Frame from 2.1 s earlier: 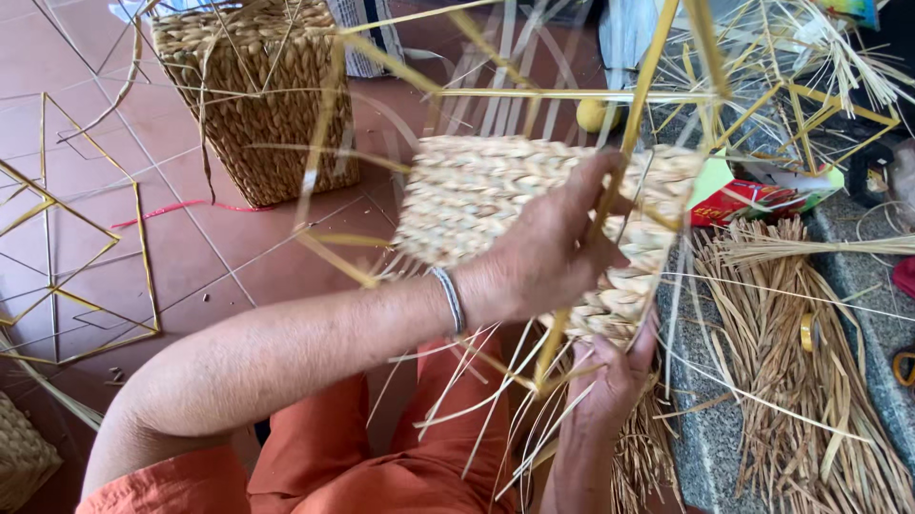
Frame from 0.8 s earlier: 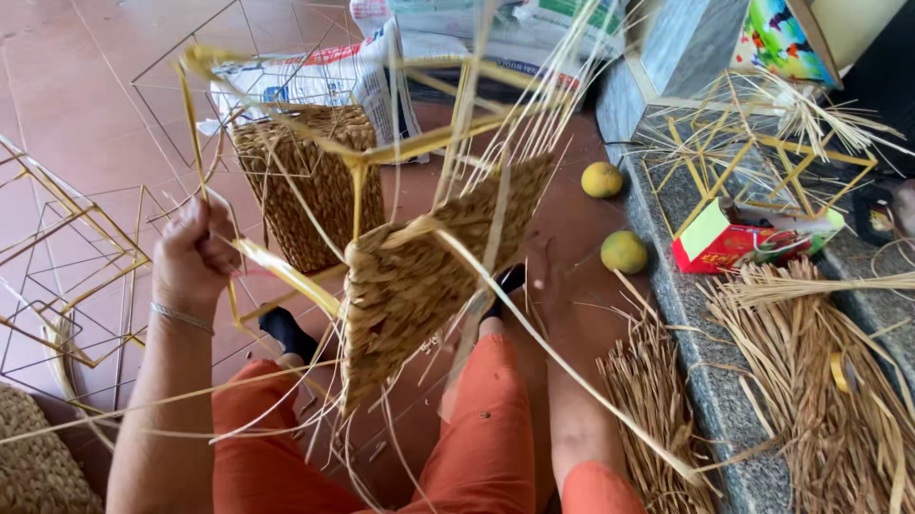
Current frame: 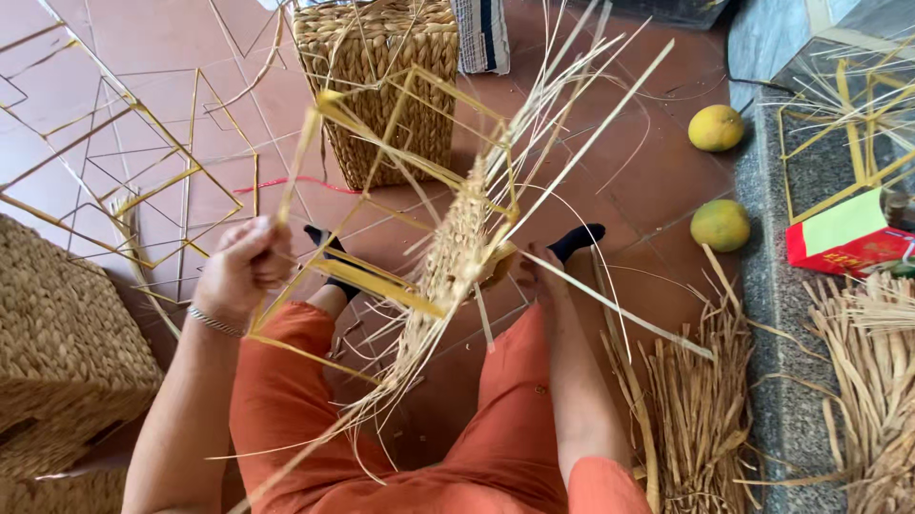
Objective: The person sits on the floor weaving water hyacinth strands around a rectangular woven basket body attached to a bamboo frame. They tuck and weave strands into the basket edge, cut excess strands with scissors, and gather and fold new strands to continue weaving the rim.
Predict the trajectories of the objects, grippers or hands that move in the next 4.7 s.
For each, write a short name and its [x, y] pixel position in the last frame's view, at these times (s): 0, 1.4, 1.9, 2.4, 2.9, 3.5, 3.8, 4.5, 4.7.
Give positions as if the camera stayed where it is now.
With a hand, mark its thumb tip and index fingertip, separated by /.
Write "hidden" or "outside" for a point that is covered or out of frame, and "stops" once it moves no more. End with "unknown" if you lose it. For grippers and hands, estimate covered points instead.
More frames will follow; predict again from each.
partly woven basket on yellow frame: [436, 250] [483, 265] [462, 293] [494, 302] [488, 287] [492, 296] [498, 302] stops
left hand: [266, 229]/[268, 246] [332, 252]/[329, 235] [356, 273]/[358, 255] [374, 298]/[380, 274] [402, 242]/[394, 231] [416, 245]/[414, 230] [429, 234]/[430, 237] [426, 235]/[424, 233] [424, 239]/[421, 237]
right hand: [534, 233]/[527, 235] [649, 265]/[641, 267] [593, 297]/[593, 297] [616, 314]/[627, 315] [444, 295]/[468, 275] [505, 258]/[511, 257] [531, 280]/[533, 285] [578, 314]/[571, 318] [547, 383]/[539, 389]

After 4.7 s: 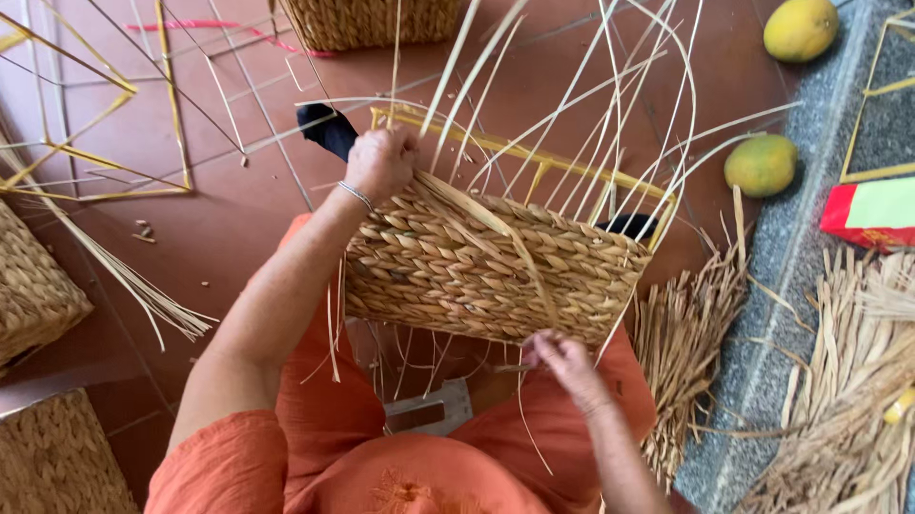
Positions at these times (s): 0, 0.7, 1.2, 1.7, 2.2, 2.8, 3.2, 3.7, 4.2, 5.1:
left hand: [415, 152]/[411, 149] [412, 145]/[403, 130] [422, 190]/[435, 176] [421, 147]/[413, 148] [426, 161]/[418, 148] [452, 165]/[446, 161] [436, 165]/[428, 159] [425, 184]/[429, 166] [435, 152]/[437, 150] [371, 158]/[382, 161]
right hand: [539, 339]/[528, 340] [564, 257]/[571, 254] [470, 207]/[464, 202] [501, 157]/[518, 126] [446, 153]/[448, 143] [512, 140]/[514, 130] [485, 165]/[494, 157] [448, 161]/[457, 163] [451, 184]/[459, 191] [622, 293]/[631, 287]

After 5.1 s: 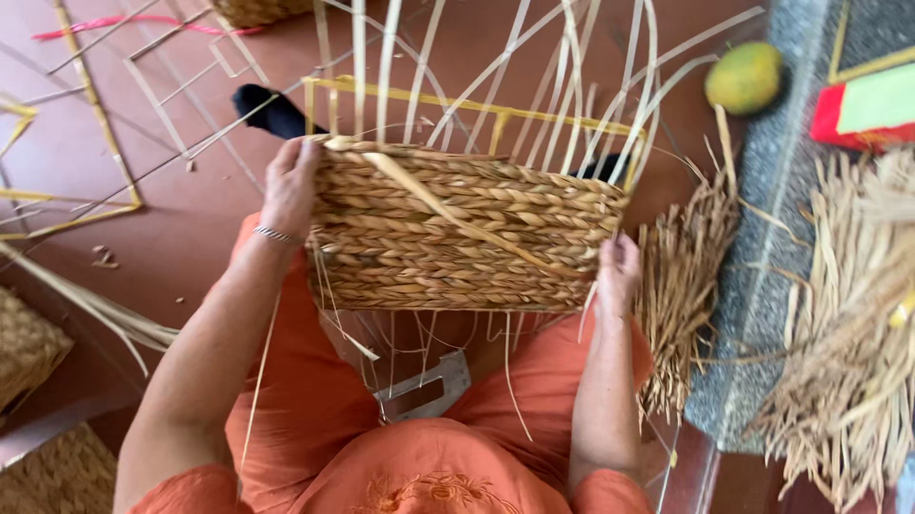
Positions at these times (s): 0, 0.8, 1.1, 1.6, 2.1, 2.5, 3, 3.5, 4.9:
partly woven basket on yellow frame: [465, 217] [393, 245] [400, 242] [381, 239] [344, 233] [344, 231] [341, 240] [341, 245] [432, 217]
left hand: [314, 138]/[328, 139] [202, 205]/[222, 205] [203, 196]/[222, 194] [236, 208]/[221, 193] [204, 171]/[202, 182] [201, 173]/[195, 181] [200, 174]/[194, 184] [203, 171]/[191, 181] [407, 246]/[401, 235]
right hand: [607, 236]/[617, 228] [579, 251]/[582, 245] [598, 224]/[600, 222] [587, 231]/[580, 229] [600, 321]/[613, 304] [603, 326]/[613, 304] [618, 302]/[621, 303] [616, 303]/[616, 301] [427, 259]/[422, 210]

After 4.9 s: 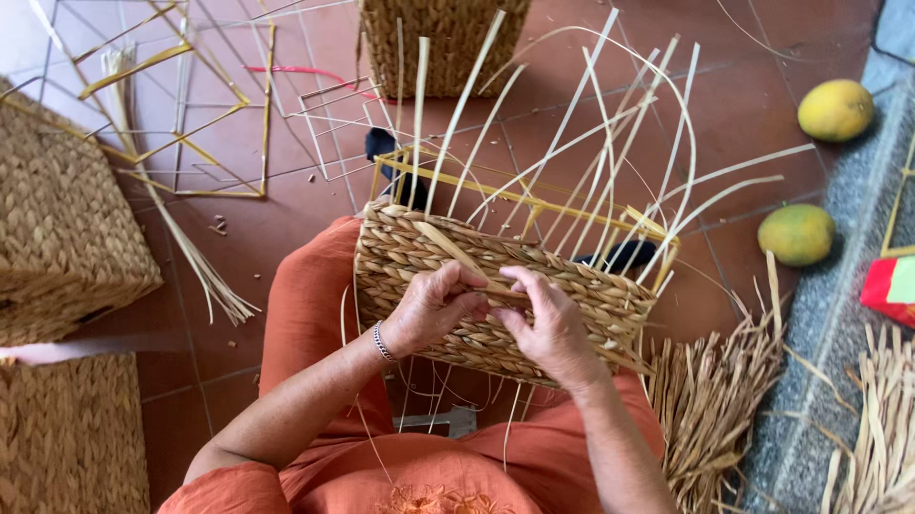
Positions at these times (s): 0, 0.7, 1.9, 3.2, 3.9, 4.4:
short water hyacinth strand: [497, 288] [462, 230] [476, 232] hidden hidden hidden
left hand: [479, 297]/[478, 286] [442, 207]/[436, 195] [423, 240]/[425, 230] [449, 212]/[438, 207] [440, 210]/[429, 191] [457, 228]/[453, 219]
right hand: [493, 312]/[502, 270] [456, 239]/[466, 233] [440, 230]/[448, 227] [463, 219]/[466, 207] [478, 198]/[473, 202] [483, 210]/[476, 189]

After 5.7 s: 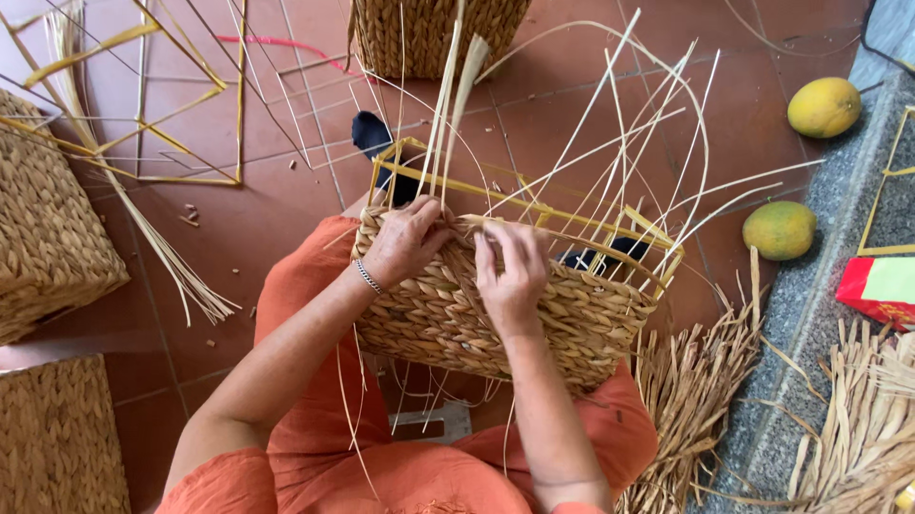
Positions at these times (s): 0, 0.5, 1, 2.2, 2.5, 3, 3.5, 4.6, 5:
left hand: [448, 231]/[442, 222] [443, 231]/[436, 220] [449, 214]/[438, 196] [459, 229]/[464, 222] [457, 241]/[473, 211] [461, 245]/[475, 220] [483, 245]/[473, 239] [444, 251]/[450, 241] [455, 228]/[456, 215]
right hand: [476, 232]/[489, 225] [481, 242]/[508, 245] [490, 259]/[503, 259] [494, 275]/[500, 228] [496, 261]/[548, 185] [494, 237]/[495, 228] [510, 248]/[525, 258] [492, 242]/[512, 257] [499, 271]/[511, 283]

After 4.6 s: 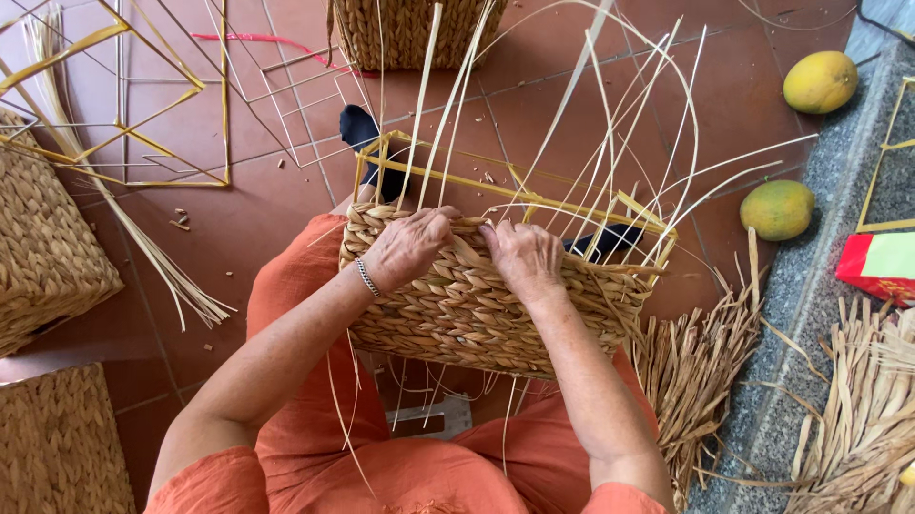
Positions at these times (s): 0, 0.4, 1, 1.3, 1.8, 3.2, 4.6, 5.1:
left hand: [436, 241]/[441, 230] [447, 218]/[447, 204] [458, 214]/[455, 192] [451, 222]/[461, 206] [462, 256]/[487, 226] [470, 214]/[471, 199] [503, 252]/[493, 233] [475, 257]/[482, 249]
right hand: [485, 230]/[506, 244] [493, 259]/[506, 271] [537, 278]/[553, 291] [507, 284]/[518, 276] [509, 240]/[511, 237] [506, 248]/[519, 249] [519, 242]/[528, 247] [502, 237]/[521, 239]

